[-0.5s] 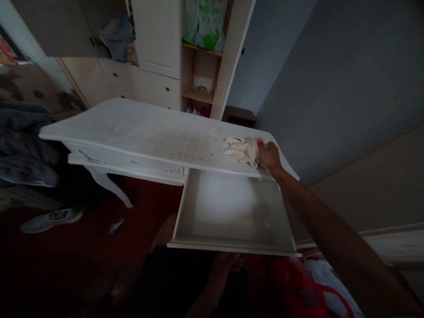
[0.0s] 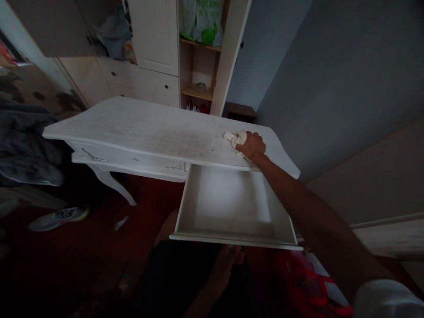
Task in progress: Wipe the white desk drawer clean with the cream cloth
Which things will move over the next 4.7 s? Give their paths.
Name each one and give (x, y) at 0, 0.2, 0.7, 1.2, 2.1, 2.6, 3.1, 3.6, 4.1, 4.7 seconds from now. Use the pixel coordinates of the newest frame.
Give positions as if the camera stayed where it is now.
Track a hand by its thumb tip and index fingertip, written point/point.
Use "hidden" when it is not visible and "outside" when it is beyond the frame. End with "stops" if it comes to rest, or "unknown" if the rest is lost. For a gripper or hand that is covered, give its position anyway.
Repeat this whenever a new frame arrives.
cream cloth: (238, 144) (237, 157) (248, 190) (221, 179) (195, 218) (210, 216) (253, 220) (250, 195) (246, 184) (195, 178)
right hand: (235, 146)/(245, 135) (239, 162)/(243, 146) (251, 197)/(257, 181) (222, 180)/(230, 171) (193, 229)/(187, 221) (222, 233)/(209, 229) (263, 229)/(249, 218) (254, 208)/(255, 191) (244, 181)/(246, 174) (195, 182)/(196, 169)

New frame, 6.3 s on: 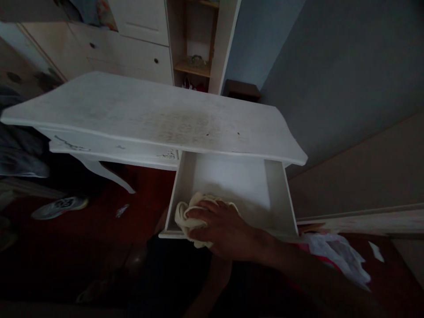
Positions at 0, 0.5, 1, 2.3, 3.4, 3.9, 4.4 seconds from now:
cream cloth: (197, 218) (265, 221) (258, 182) (239, 180) (229, 212) (251, 195) (232, 194)
right hand: (205, 242)/(190, 239) (282, 240)/(263, 229) (270, 188)/(256, 186) (238, 173)/(240, 161) (237, 226)/(227, 217) (262, 176)/(261, 175) unknown

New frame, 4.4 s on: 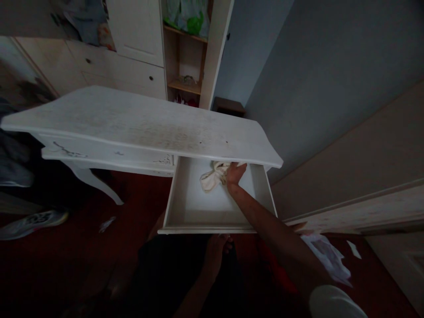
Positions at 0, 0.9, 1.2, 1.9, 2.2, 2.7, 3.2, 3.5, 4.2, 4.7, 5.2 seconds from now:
cream cloth: (223, 195) (185, 193) (184, 204) (226, 218) (242, 217) (242, 180) (241, 178) (244, 209) (268, 126) (226, 136) (232, 136)
left hand: (226, 232)/(229, 238) (226, 233)/(229, 239) (226, 234)/(229, 240) (226, 236)/(227, 239) (225, 236)/(227, 241) (225, 234)/(229, 239) (224, 234)/(229, 240) (225, 234)/(230, 239) (224, 233)/(228, 239) (217, 234)/(223, 238) (214, 234)/(225, 240)

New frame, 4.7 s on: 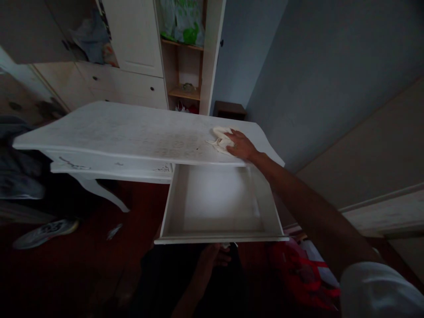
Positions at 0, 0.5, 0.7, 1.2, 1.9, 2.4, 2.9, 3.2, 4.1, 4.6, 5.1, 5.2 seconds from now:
cream cloth: (223, 140) (229, 140) (229, 140) (229, 140) (229, 140) (229, 140) (229, 140) (229, 140) (229, 140) (229, 140) (218, 140) (211, 140)
white desk drawer: (221, 203) (220, 202) (220, 202) (220, 202) (221, 192) (217, 177) (218, 172) stops
left hand: (217, 242)/(225, 246) (214, 242)/(226, 248) (217, 243)/(224, 247) (223, 239)/(229, 244) (223, 211)/(231, 220) (217, 182)/(224, 189) (216, 170)/(222, 173) (217, 170)/(221, 172) (194, 147)/(195, 156) (157, 130)/(160, 135) stops
right hand: (225, 148)/(224, 133) (264, 135)/(258, 142) (266, 135)/(262, 143) (260, 144)/(258, 147) (257, 147)/(258, 147) (259, 145)/(263, 146) (261, 141)/(266, 147) (264, 138)/(263, 149) (261, 140)/(262, 151) (259, 140)/(260, 148) (218, 147)/(222, 131) (212, 148)/(215, 132)

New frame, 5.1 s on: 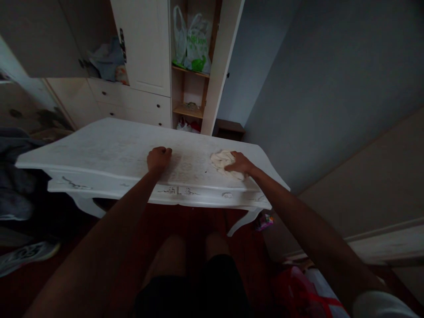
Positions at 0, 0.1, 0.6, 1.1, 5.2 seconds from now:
cream cloth: (226, 163) (220, 163) (191, 199) (190, 203) (232, 163)
right hand: (225, 169)/(229, 154) (220, 171)/(223, 155) (196, 208)/(187, 205) (198, 209)/(192, 204) (238, 163)/(240, 152)

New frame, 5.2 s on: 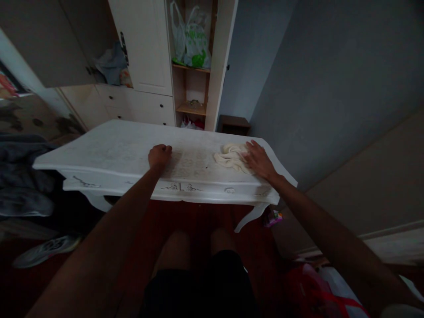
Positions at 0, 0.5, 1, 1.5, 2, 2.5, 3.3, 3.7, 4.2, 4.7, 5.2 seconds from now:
cream cloth: (233, 157) (237, 158) (237, 158) (237, 158) (237, 158) (237, 158) (237, 158) (237, 158) (241, 158) (231, 188) (199, 203)
white desk drawer: (228, 190) (228, 190) (228, 190) (228, 190) (229, 194) (234, 213) (230, 231) (228, 232) (223, 233) (229, 231) (235, 232)
right hand: (238, 157)/(241, 146) (271, 156)/(274, 164) (265, 176)/(264, 192) (229, 187)/(225, 194) (230, 194)/(227, 203) (240, 233)/(230, 247) (240, 276)/(227, 289) (236, 277)/(225, 289) (228, 272)/(222, 277) (230, 267)/(223, 281) (236, 278)/(228, 289)

